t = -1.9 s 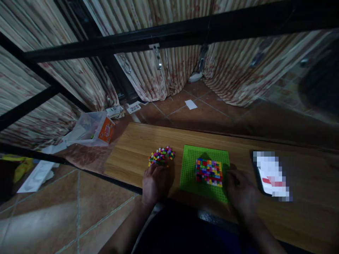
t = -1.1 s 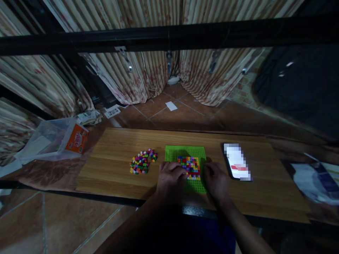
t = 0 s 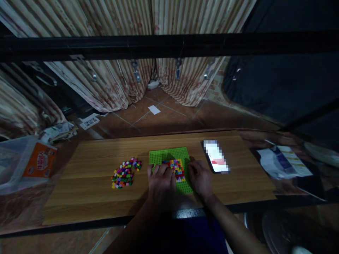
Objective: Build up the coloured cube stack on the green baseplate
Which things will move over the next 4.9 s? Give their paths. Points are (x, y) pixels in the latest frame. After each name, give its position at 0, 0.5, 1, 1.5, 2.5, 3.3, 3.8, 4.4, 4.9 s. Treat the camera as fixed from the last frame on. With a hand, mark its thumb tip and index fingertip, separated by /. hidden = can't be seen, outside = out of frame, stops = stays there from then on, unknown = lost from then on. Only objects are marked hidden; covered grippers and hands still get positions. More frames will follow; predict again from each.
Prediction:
left hand: (173, 171)/(174, 176) (173, 172)/(173, 175) (172, 171)/(174, 175) (173, 172)/(175, 174) (136, 174)/(138, 169) (141, 174)/(142, 177) (142, 173)/(144, 175) stops

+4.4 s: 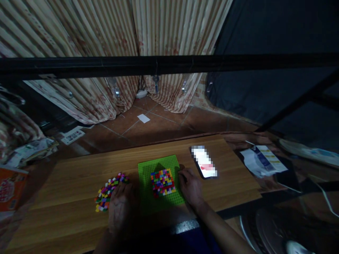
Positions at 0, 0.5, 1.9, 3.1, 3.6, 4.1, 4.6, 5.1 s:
left hand: (132, 190)/(134, 192) (131, 189)/(132, 191) (127, 192)/(130, 190) (158, 183)/(160, 182) (157, 186)/(160, 187) (160, 185)/(162, 185) stops

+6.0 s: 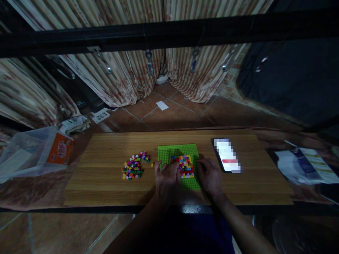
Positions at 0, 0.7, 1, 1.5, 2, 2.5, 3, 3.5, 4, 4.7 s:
small yellow cube: (152, 164) (152, 164) (152, 164) (152, 164) (158, 166) (164, 167) (178, 166) hidden hidden hidden
left hand: (177, 168)/(180, 165) (178, 171)/(183, 167) (179, 170)/(183, 167) (175, 172)/(180, 167) (151, 166)/(154, 168) (162, 169)/(165, 169) (177, 167)/(180, 167) (178, 165)/(179, 167) (177, 168)/(180, 167) (178, 169)/(181, 167)

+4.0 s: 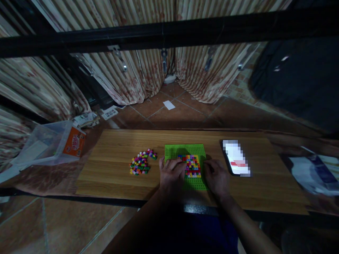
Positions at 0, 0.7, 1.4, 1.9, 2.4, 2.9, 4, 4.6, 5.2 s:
small green cube: hidden hidden hidden hidden hidden hidden hidden (155, 158) (167, 169)
left hand: (184, 166)/(187, 166) (185, 168)/(188, 166) (185, 168)/(187, 166) (185, 168)/(187, 166) (185, 168)/(188, 167) (184, 169)/(188, 167) (175, 170)/(177, 164) (155, 160)/(153, 154) (168, 167)/(171, 167)

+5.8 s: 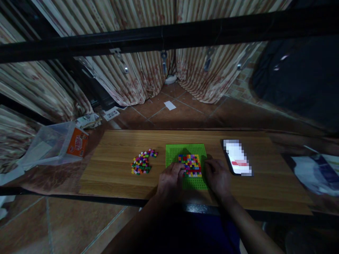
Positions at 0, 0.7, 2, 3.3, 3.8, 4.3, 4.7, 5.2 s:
left hand: (181, 170)/(185, 169) (181, 171)/(187, 172) (188, 167)/(190, 159) (187, 167)/(189, 164) (185, 170)/(190, 169) (187, 171)/(190, 168) (190, 171)/(190, 169) (161, 162)/(164, 160)

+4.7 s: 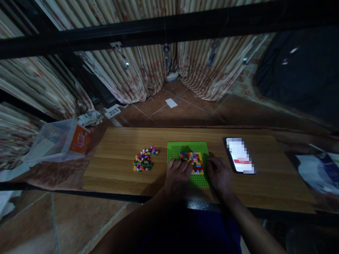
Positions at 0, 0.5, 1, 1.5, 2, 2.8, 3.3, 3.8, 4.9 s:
small pink cube: (158, 152) (162, 155) (167, 159) (173, 163) (187, 167) hidden hidden hidden hidden
left hand: (191, 169)/(191, 166) (162, 160)/(165, 157) (157, 154)/(158, 153) (171, 163)/(175, 163) (184, 166)/(188, 166) (187, 163)/(189, 162) (185, 165)/(189, 164) (186, 168)/(191, 166) (188, 169)/(192, 167)

